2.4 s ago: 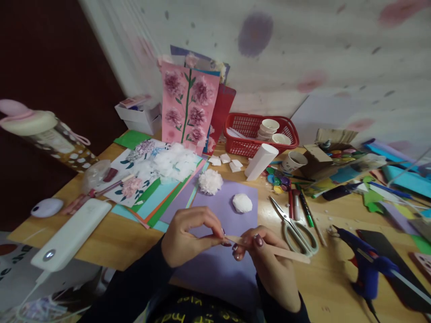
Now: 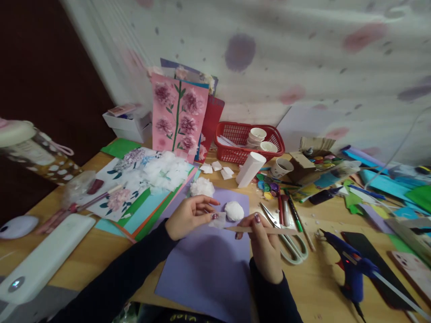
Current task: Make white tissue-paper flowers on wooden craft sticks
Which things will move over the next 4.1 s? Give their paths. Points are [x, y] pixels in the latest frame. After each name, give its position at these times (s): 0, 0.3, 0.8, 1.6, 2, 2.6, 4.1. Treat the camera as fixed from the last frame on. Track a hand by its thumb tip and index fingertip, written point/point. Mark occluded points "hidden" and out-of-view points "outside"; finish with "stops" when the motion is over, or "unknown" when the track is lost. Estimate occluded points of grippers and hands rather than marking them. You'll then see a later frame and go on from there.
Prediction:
pointed wooden craft stick: [261, 231] [258, 231] [258, 232] [264, 235] [278, 246] [276, 249] [271, 249]
small white tissue piece: [218, 220] [221, 223] [223, 224] [231, 230] [226, 205] [230, 196] [229, 200]
left hand: [217, 220]/[218, 206] [219, 222]/[219, 207] [222, 230]/[220, 212] [229, 231]/[227, 210] [223, 205]/[221, 191] [226, 196]/[227, 178] [154, 170]/[158, 170]
right hand: [256, 215]/[243, 229] [250, 217]/[238, 232] [257, 218]/[245, 229] [260, 221]/[247, 232] [271, 229]/[256, 237] [264, 234]/[252, 239] [259, 231]/[248, 238]

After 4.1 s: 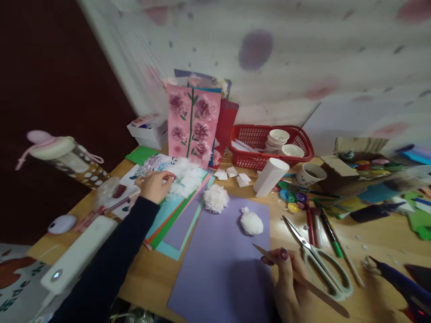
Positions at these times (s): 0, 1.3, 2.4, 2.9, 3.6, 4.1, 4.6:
pointed wooden craft stick: [298, 278] [297, 280] [285, 268] [288, 271] [295, 276] [296, 275] [302, 269]
small white tissue piece: hidden [169, 193] [241, 252] [238, 255] [244, 260] [231, 230] [246, 220]
left hand: [169, 177]/[173, 176] [171, 189]/[173, 182] [240, 255]/[246, 227] [240, 257]/[250, 226] [248, 260]/[256, 229] [233, 233]/[238, 212] [249, 219]/[248, 205]
right hand: [282, 253]/[268, 259] [282, 256]/[267, 260] [277, 250]/[260, 259] [283, 252]/[265, 266] [288, 254]/[270, 268] [300, 260]/[279, 266] [288, 249]/[271, 242]

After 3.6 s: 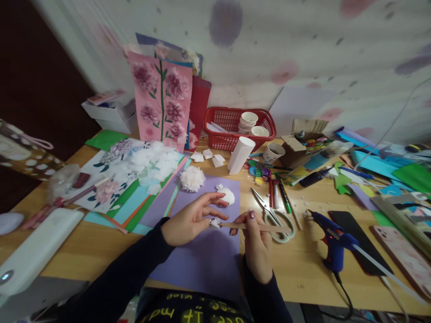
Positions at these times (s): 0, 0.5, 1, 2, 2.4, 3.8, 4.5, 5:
pointed wooden craft stick: [255, 227] [256, 227] [261, 222] [252, 228] [256, 232] [255, 230] [245, 233] [243, 234]
small white tissue piece: [215, 223] [205, 201] [218, 192] [214, 184] stops
left hand: [218, 222]/[226, 197] [206, 203]/[211, 185] [221, 190]/[221, 179] [212, 183]/[217, 183] [210, 185]/[218, 183] [201, 174]/[208, 167] [147, 186]/[146, 189] [150, 186]/[154, 180]
right hand: [250, 212]/[237, 225] [259, 215]/[245, 223] [251, 210]/[239, 208] [235, 212]/[228, 214] [241, 215]/[232, 217] [241, 212]/[232, 216] [234, 217]/[226, 218] [233, 217]/[225, 216]

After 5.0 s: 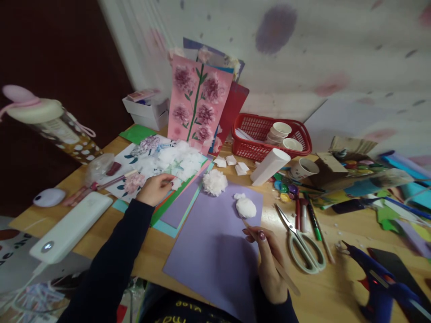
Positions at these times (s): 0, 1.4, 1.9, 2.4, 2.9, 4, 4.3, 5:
pointed wooden craft stick: [269, 256] [265, 259] [264, 249] [262, 247] [269, 250] [276, 260] stops
small white tissue piece: hidden [176, 184] [221, 222] [227, 227] [230, 228] [233, 206] [243, 192] [247, 195]
left hand: [174, 185]/[177, 179] [172, 179]/[172, 181] [223, 217]/[222, 213] [230, 223]/[232, 223] [232, 230]/[233, 226] [234, 206]/[237, 203] [246, 190]/[246, 189] [247, 193]/[255, 189]
right hand: [259, 234]/[248, 231] [262, 240]/[242, 239] [265, 234]/[245, 235] [271, 235]/[249, 237] [277, 235]/[256, 241] [276, 243]/[256, 246] [272, 241]/[251, 246] [273, 237]/[251, 248]

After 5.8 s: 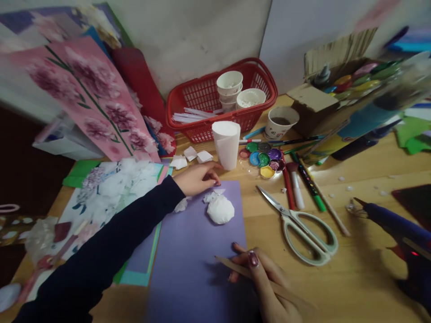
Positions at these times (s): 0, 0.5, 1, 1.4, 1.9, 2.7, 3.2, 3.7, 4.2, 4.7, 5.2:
pointed wooden craft stick: [264, 283] [251, 186] [230, 172] [228, 173] [228, 172] [235, 181] [250, 232] [287, 242] [286, 256] [302, 258] [385, 303]
left hand: [213, 181]/[224, 171] [200, 230]/[195, 221] [201, 230]/[197, 218] [202, 230]/[196, 218] [200, 230]/[197, 218] [203, 232]/[197, 218] [198, 236]/[197, 218] [198, 237]/[197, 218] [222, 245]/[230, 251] [188, 228]/[198, 219] [178, 245]/[198, 235]
right hand: [249, 254]/[233, 267] [235, 186]/[234, 195] [219, 173]/[226, 188] [218, 171]/[227, 184] [217, 172]/[224, 185] [222, 184]/[230, 200] [230, 234]/[232, 225] [261, 235]/[252, 227] [270, 252]/[252, 240] [291, 254]/[275, 256] [357, 283]/[326, 267]

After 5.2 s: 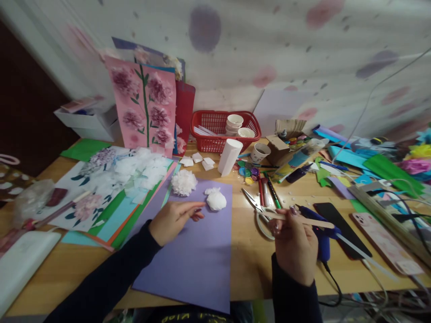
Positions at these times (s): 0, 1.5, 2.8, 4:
pointed wooden craft stick: [296, 218] [229, 224] [235, 243] [237, 246]
small white tissue piece: hidden [135, 195] [199, 227] [204, 234]
left hand: [195, 207]/[206, 206] [139, 201]/[133, 204] [199, 221]/[200, 210] [204, 235]/[208, 229]
right hand: [288, 210]/[278, 213] [235, 239]/[219, 229] [238, 230]/[213, 236] [249, 232]/[221, 245]

